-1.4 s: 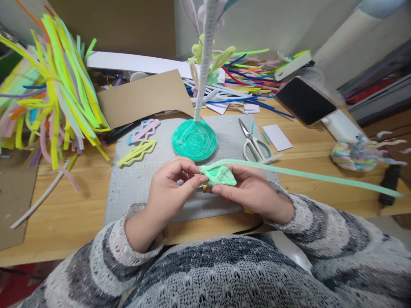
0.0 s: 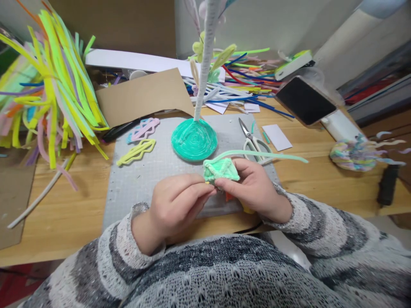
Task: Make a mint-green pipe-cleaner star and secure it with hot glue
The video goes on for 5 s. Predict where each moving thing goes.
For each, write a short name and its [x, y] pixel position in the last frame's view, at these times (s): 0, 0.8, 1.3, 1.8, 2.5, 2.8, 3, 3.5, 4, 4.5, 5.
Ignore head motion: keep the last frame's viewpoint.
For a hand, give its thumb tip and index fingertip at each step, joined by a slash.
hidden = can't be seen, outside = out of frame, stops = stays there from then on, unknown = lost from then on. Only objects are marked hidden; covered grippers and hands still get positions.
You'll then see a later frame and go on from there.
left hand: [209, 193]/[213, 192] [199, 168]/[195, 159] [204, 180]/[207, 178] [208, 189]/[207, 190] [208, 178]/[201, 166] [207, 180]/[203, 173] [206, 180]/[206, 173] [210, 184]/[207, 184] [207, 178]/[204, 180] [209, 179]/[206, 173] [209, 176]/[203, 176]
right hand: [213, 182]/[216, 180] [223, 171]/[218, 163] [217, 177]/[215, 170] [222, 169]/[216, 165] [222, 174]/[211, 173] [222, 174]/[211, 173] [220, 175]/[214, 178] [219, 180]/[212, 179] [214, 182]/[212, 175] [213, 182]/[211, 176] [223, 181]/[217, 184]

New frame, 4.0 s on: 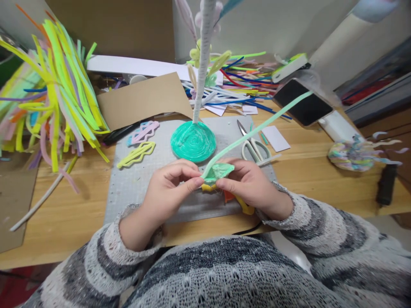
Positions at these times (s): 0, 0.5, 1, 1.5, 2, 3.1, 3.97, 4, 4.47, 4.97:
mint-green pipe-cleaner star: [218, 172] [217, 174] [218, 176] [217, 175] [219, 177] [212, 200] [212, 178] [212, 177] [199, 159] [196, 157]
yellow hot glue gun: [226, 188] [226, 188] [226, 188] [226, 188] [226, 188] [226, 188] [226, 188] [226, 188] [225, 183] [267, 178]
left hand: [205, 180]/[202, 182] [207, 180]/[204, 174] [207, 178]/[202, 177] [205, 174]/[203, 181] [204, 181]/[201, 186] [192, 206]/[203, 198] [206, 182]/[204, 176] [206, 181]/[202, 175] [192, 164]/[185, 159] [186, 161]/[183, 155]
right hand: [212, 183]/[211, 177] [211, 183]/[209, 178] [221, 183]/[215, 186] [213, 175]/[215, 169] [210, 181]/[218, 180] [232, 184]/[227, 205] [219, 184]/[212, 181] [219, 182]/[212, 178] [230, 200]/[236, 193] [273, 185]/[261, 194]

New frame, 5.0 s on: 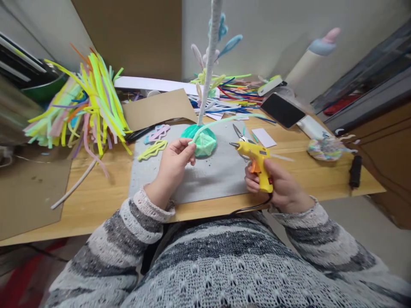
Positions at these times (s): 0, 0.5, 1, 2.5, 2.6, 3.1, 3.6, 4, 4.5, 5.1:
mint-green pipe-cleaner star: [204, 143] [203, 144] [204, 147] [217, 167] [217, 167] [218, 166] [217, 166] [217, 165] [217, 165] [221, 170]
yellow hot glue gun: [256, 157] [252, 154] [255, 174] [234, 174] stops
left hand: [198, 144]/[194, 143] [199, 156]/[194, 153] [201, 161]/[200, 159] [217, 162]/[211, 163] [218, 162]/[210, 163] [217, 167]/[209, 166] [217, 166]/[209, 165] [217, 165]/[209, 165] [216, 163]/[207, 163] [212, 160]/[210, 157]
right hand: [260, 160]/[253, 171] [240, 164]/[238, 161] [239, 185]/[235, 175] [224, 162]/[221, 163] [222, 163]/[221, 162] [224, 158]/[223, 159] [224, 158]/[223, 160] [225, 158]/[224, 160] [223, 159]/[223, 160] [224, 164]/[221, 158]

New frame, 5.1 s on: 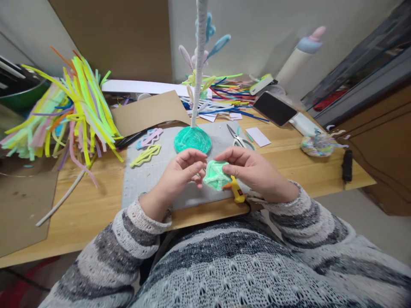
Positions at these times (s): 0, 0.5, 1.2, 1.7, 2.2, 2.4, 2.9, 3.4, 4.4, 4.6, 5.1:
mint-green pipe-cleaner star: [216, 175] [223, 187] [224, 191] [224, 191] [218, 170] [213, 161] [218, 173] [220, 176] [220, 181] [221, 182] [221, 178]
left hand: [206, 165]/[205, 162] [214, 180]/[213, 175] [216, 189]/[213, 184] [218, 189]/[209, 187] [215, 177]/[210, 164] [209, 168]/[203, 156] [209, 169]/[209, 163] [209, 173]/[206, 167] [212, 178]/[208, 171] [212, 179]/[203, 168] [210, 176]/[209, 171]
right hand: [219, 169]/[217, 163] [224, 179]/[222, 164] [223, 182]/[225, 168] [222, 182]/[222, 169] [235, 165]/[238, 155] [234, 158]/[235, 157] [215, 173]/[211, 173] [217, 177]/[213, 176] [217, 183]/[210, 180] stops

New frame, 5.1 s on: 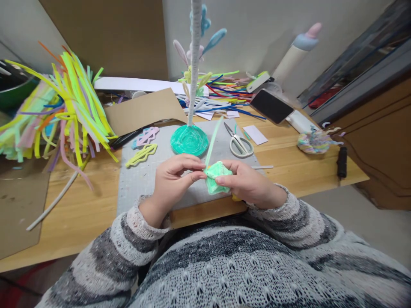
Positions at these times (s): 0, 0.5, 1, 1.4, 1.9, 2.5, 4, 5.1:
left hand: [207, 175]/[205, 170] [212, 181]/[211, 173] [214, 184]/[211, 180] [212, 180]/[207, 175] [211, 170]/[204, 168] [209, 169]/[202, 169] [207, 171]/[204, 166] [205, 171]/[203, 169]
right hand: [212, 180]/[207, 177] [217, 181]/[213, 177] [215, 183]/[211, 183] [216, 175]/[211, 172] [207, 178]/[211, 176] [215, 165]/[207, 172] [214, 175]/[207, 177] [215, 178]/[208, 179]

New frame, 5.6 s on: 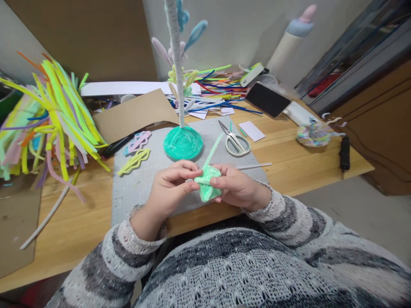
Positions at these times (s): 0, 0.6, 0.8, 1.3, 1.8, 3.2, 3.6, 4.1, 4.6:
mint-green pipe-cleaner star: [209, 183] [208, 172] [207, 176] [209, 179] [208, 178] [204, 175] [202, 164] [204, 169] [197, 166]
left hand: [202, 186]/[200, 176] [201, 184]/[198, 179] [200, 178]/[196, 176] [200, 179]/[197, 175] [201, 177]/[194, 170] [189, 165]/[197, 156] [188, 161]/[193, 162] [191, 176]/[202, 175] [193, 169]/[193, 166]
right hand: [209, 181]/[203, 183] [209, 169]/[205, 172] [205, 171]/[202, 173] [202, 181]/[202, 182] [200, 179]/[201, 180] [204, 167]/[200, 174] [205, 164]/[200, 164] [206, 171]/[205, 155] [216, 164]/[217, 148]

